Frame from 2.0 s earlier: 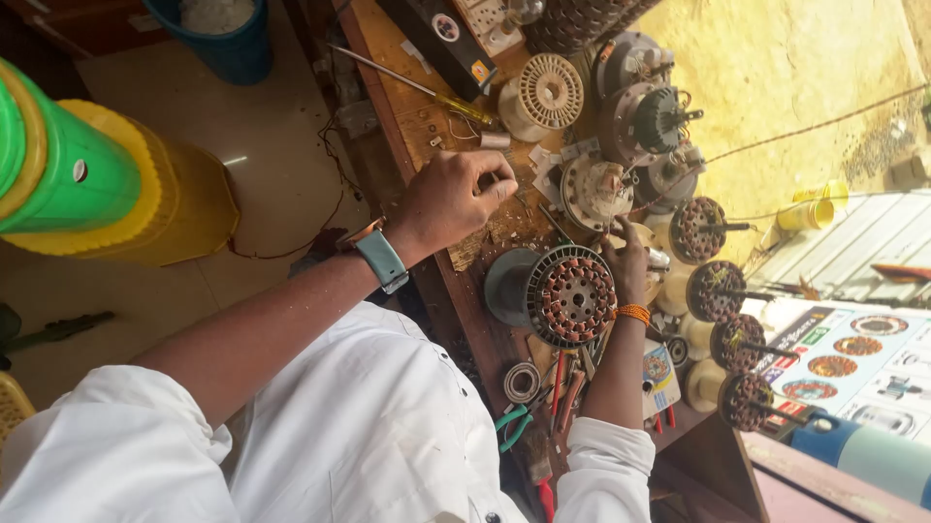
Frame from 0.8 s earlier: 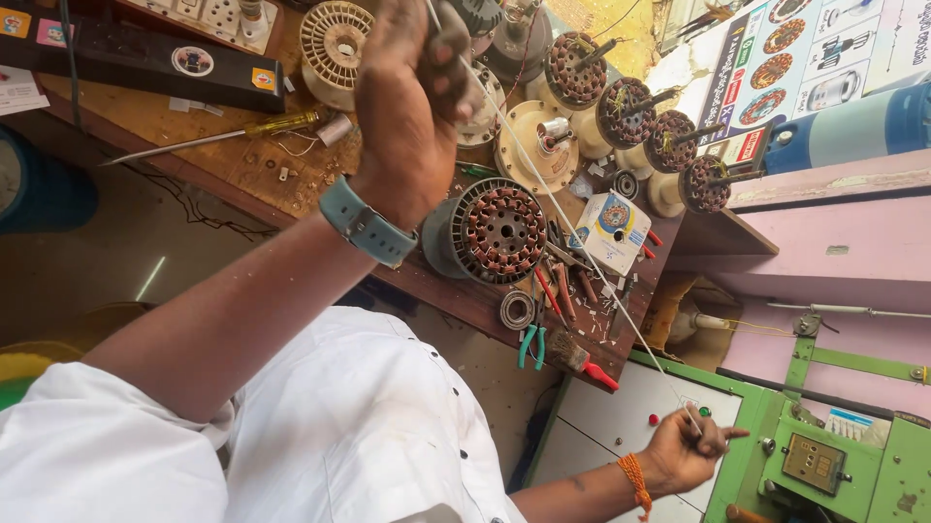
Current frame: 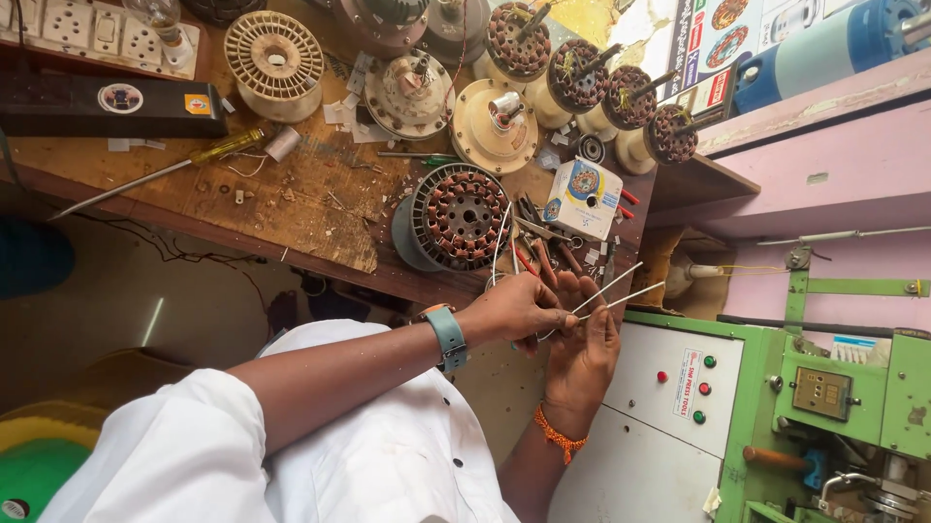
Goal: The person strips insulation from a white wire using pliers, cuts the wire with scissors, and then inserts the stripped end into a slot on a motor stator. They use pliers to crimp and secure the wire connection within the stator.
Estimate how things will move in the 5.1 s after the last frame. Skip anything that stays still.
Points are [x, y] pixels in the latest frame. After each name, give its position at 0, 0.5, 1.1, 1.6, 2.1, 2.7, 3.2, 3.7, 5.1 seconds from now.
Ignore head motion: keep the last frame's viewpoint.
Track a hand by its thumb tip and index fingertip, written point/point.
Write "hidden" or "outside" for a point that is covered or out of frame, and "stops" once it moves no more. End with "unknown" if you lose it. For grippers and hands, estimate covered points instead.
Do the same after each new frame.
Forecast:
long white wire sleeve: [509, 240] [523, 375] [513, 397] [514, 415] [551, 335] hidden hidden [415, 82] [395, 180]
steel scissors: [540, 232] [540, 232] [540, 232] [540, 232] [540, 232] [540, 232] [541, 233] [577, 236] [321, 254]
left hand: [573, 319]/[563, 333] [593, 306]/[609, 293] [597, 319]/[626, 277] [590, 319]/[610, 265] [517, 311]/[515, 310] [580, 131]/[596, 134] [446, 117]/[470, 125] [412, 120]/[437, 101] [346, 201]/[355, 206]
right hand: [604, 306]/[587, 281] [602, 323]/[578, 323] [582, 346]/[559, 334] [578, 352]/[569, 340] [558, 346]/[563, 336] [569, 311]/[566, 306] [556, 249]/[567, 215] [587, 261]/[597, 226] [395, 313]/[378, 267]

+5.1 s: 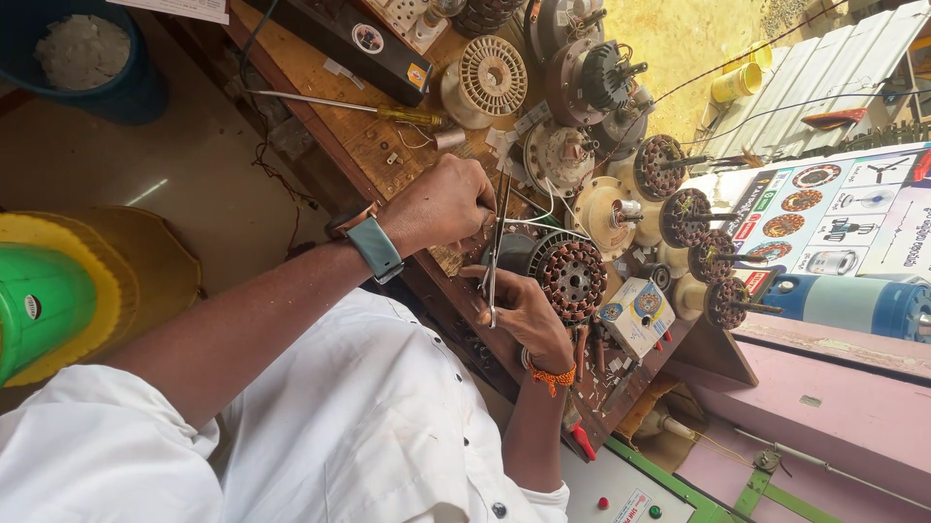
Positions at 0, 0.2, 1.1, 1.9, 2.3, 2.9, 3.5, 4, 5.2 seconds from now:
long white wire sleeve: [535, 221] [556, 229] [552, 212] [523, 317] [531, 315] [523, 327] [530, 328] [506, 324] [507, 327]
steel scissors: [496, 254] [517, 269] [533, 294] [636, 225] [612, 210] [633, 230] [646, 248] [643, 251] [627, 263]
left hand: [488, 214]/[489, 222] [510, 232]/[521, 195] [515, 276]/[531, 281] [546, 192]/[556, 191] [543, 219]/[548, 218] [557, 234]/[574, 205] [580, 228]/[600, 204] [577, 233]/[599, 222] [575, 220]/[591, 171]
right hand: [471, 324]/[463, 276] [501, 343]/[476, 303] [526, 386]/[488, 339] [562, 232]/[569, 213] [540, 230]/[550, 217] [556, 236]/[580, 218] [573, 250]/[612, 216] [575, 248]/[599, 225] [567, 238]/[583, 233]

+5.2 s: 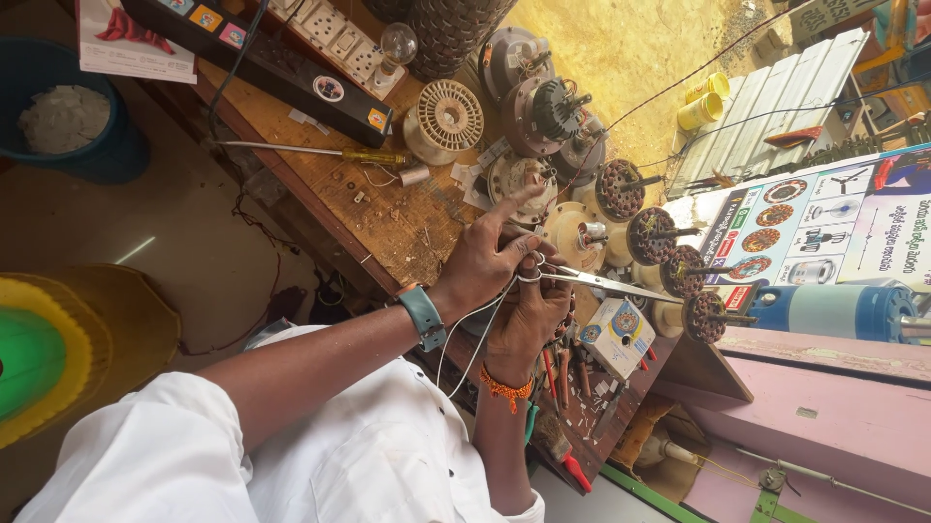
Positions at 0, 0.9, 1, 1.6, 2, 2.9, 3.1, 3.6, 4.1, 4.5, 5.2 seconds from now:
long white wire sleeve: [468, 349] [535, 253] [544, 215] [537, 157] [525, 222] [504, 195] [493, 167] stops
steel scissors: [586, 279] [614, 267] [642, 273] [470, 294] [472, 247] [456, 233] [444, 249] [436, 249] stops
short white sleeve pieces: hidden hidden hidden hidden hidden hidden [447, 191] [479, 256] [496, 288] [472, 339] [489, 274]
left hand: [536, 242]/[546, 195] [513, 225]/[506, 234] [508, 181]/[502, 179] [470, 191]/[471, 193] [467, 223]/[466, 230] [452, 200]/[450, 205] [445, 193]/[443, 199] [481, 257]/[481, 262] [503, 288]/[502, 289] [471, 339]/[470, 338] [488, 280]/[486, 278]
right hand: [532, 261]/[548, 255] [536, 272]/[548, 260] [580, 282]/[593, 273] [460, 365]/[443, 330] [462, 312]/[441, 283] [427, 284]/[430, 272] [419, 287]/[445, 279] [492, 355]/[489, 346] [550, 343]/[550, 325] [551, 302]/[551, 284] [552, 302]/[549, 297]

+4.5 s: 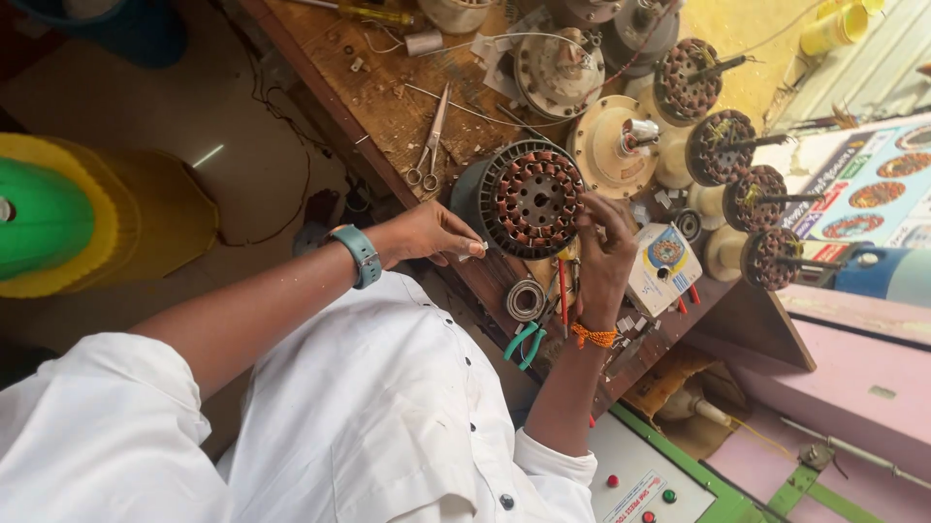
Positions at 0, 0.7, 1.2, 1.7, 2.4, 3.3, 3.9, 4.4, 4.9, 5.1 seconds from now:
short white sleeve pieces: [480, 248] [503, 173] [558, 184] [549, 189] [547, 199] [548, 201] [552, 200] [554, 211] [553, 218] [553, 219]
left hand: [477, 247]/[479, 248] [500, 178]/[500, 178] [559, 178]/[556, 184] [551, 183]/[546, 188] [551, 196]/[547, 199] [551, 199]/[548, 203] [553, 197]/[552, 200] [557, 208]/[557, 209] [553, 220]/[554, 218] [554, 221]/[556, 217]
right hand: [576, 216]/[578, 195] [579, 218]/[576, 212] [566, 210]/[579, 199] [566, 230]/[571, 228] [564, 234]/[569, 230] [551, 233]/[557, 234] [555, 229]/[563, 228] [552, 235]/[559, 231] stops

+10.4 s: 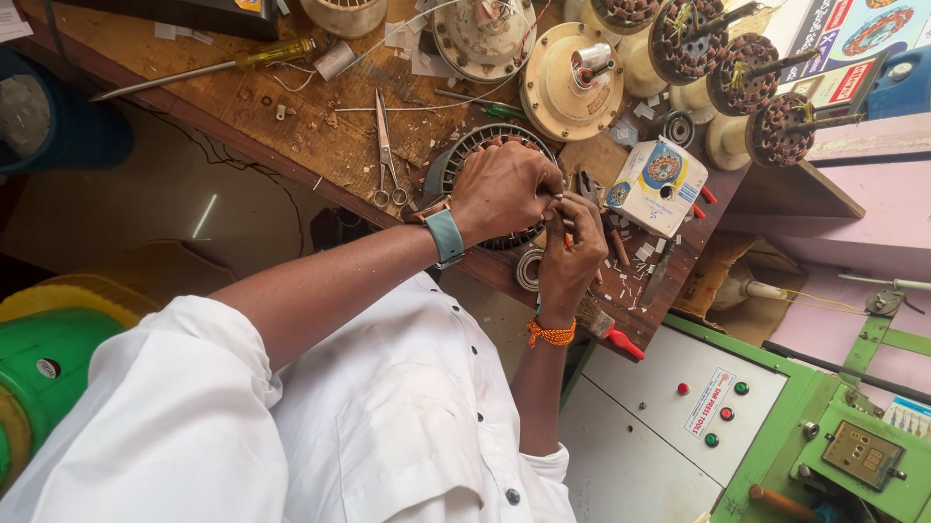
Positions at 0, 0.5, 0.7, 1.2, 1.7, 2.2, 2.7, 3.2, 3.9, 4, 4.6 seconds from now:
short white sleeve pieces: [560, 190] [558, 183] [559, 185] [485, 95] [446, 117] [456, 145] [522, 211] [524, 203] [523, 174] [526, 149] [547, 146]
left hand: [543, 198]/[551, 195] [543, 187]/[549, 182] [543, 189]/[550, 184] [487, 106]/[490, 101] [453, 126]/[455, 121] [463, 161]/[465, 153] [525, 220]/[523, 215] [528, 214]/[522, 211] [528, 186]/[529, 182] [531, 166]/[535, 156] [550, 161]/[545, 155]
right hand: [546, 204]/[551, 202] [535, 202]/[540, 202] [536, 205]/[540, 203] [572, 293]/[543, 271] [548, 222]/[549, 212] [575, 236]/[570, 228] [552, 230]/[548, 225] [524, 228]/[525, 222] [536, 211]/[534, 209] [555, 216]/[552, 214] [555, 217]/[551, 214]

